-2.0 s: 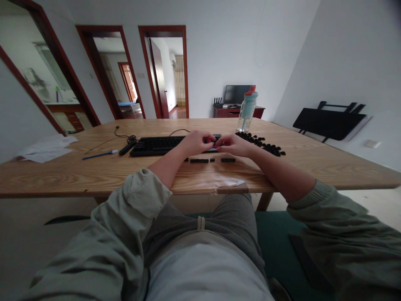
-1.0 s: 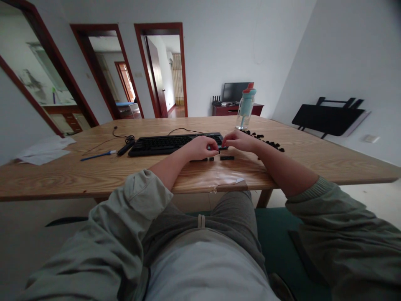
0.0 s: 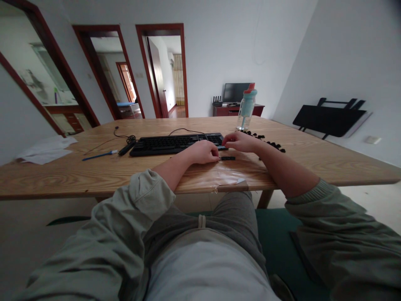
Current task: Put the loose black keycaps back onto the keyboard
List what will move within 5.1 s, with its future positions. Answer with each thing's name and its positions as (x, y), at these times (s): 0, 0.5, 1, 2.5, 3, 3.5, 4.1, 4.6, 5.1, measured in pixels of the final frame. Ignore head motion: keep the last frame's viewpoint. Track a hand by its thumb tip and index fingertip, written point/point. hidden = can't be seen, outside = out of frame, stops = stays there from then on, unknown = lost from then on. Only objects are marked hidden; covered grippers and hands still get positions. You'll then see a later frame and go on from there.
left hand: (218, 159)/(217, 160) (217, 159)/(217, 160) (219, 157)/(217, 159) (214, 158)/(215, 159) (214, 147)/(213, 148) (213, 157)/(213, 157) (214, 156)/(214, 156) (214, 152)/(213, 153) (214, 151)/(213, 153)
right hand: (226, 146)/(223, 147) (226, 147)/(223, 149) (226, 148)/(223, 150) (227, 147)/(224, 149) (247, 127)/(246, 130) (268, 136)/(265, 135) (261, 139)/(258, 136) stops

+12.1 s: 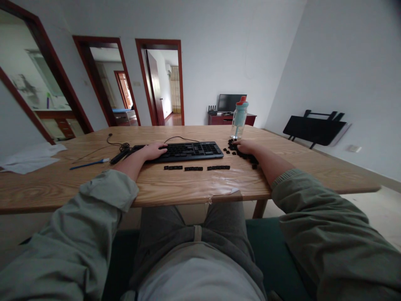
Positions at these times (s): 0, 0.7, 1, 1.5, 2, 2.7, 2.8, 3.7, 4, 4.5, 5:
black keycap: hidden hidden hidden hidden (237, 140) (212, 142) (212, 144) (207, 145) (207, 147) (206, 154) (205, 164)
left hand: (167, 150)/(168, 146) (167, 150)/(168, 146) (167, 150)/(168, 146) (166, 150)/(167, 146) (168, 148)/(171, 142) (212, 146)/(216, 139) (214, 148)/(217, 140) (207, 149)/(205, 147) (206, 151)/(206, 147) (206, 156)/(205, 156) (204, 166)/(203, 166)

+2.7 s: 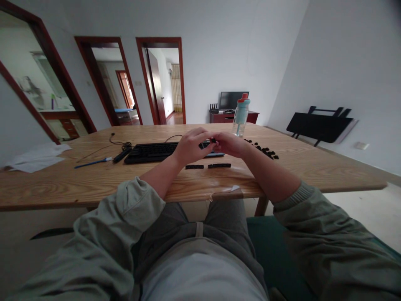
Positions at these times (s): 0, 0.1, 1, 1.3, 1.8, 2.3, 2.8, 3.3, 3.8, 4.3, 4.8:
black keycap: (213, 140) (212, 142) (208, 144) (208, 145) (207, 152) (206, 162) (206, 165) stops
left hand: (213, 144)/(217, 137) (215, 146)/(218, 138) (208, 147)/(206, 145) (206, 149)/(207, 146) (207, 154)/(206, 154) (205, 164)/(204, 164) (206, 167)/(204, 167) stops
right hand: (212, 137)/(213, 141) (211, 137)/(212, 143) (209, 148)/(211, 152) (209, 150)/(209, 154) (208, 156)/(209, 159) (212, 152)/(212, 155) (213, 152)/(212, 155) (213, 150)/(212, 154) (213, 150)/(212, 154) (214, 149)/(213, 152) (246, 135)/(245, 136)

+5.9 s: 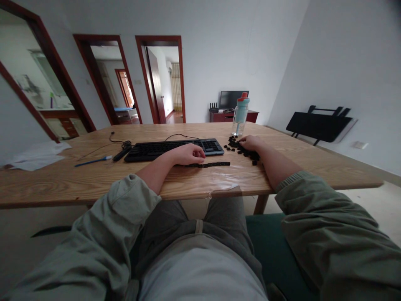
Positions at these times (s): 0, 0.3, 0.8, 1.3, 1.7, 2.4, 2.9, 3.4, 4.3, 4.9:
black keycap: hidden hidden hidden (236, 145) (223, 136) (220, 139) (210, 149) (210, 153) (210, 159) (209, 159)
left hand: (203, 163)/(204, 160) (202, 162)/(203, 160) (202, 160)/(202, 159) (201, 160)/(202, 159) (210, 147)/(212, 145) (202, 156)/(201, 156) (199, 162)/(199, 161) (197, 165)/(197, 164) stops
right hand: (238, 144)/(239, 143) (239, 145)/(238, 144) (235, 144)/(236, 145) (236, 147)/(236, 147) (224, 138)/(225, 136) (219, 138)/(220, 137) (210, 151)/(212, 154) (209, 154)/(212, 157) (210, 159)/(210, 160) (210, 161)/(209, 161)

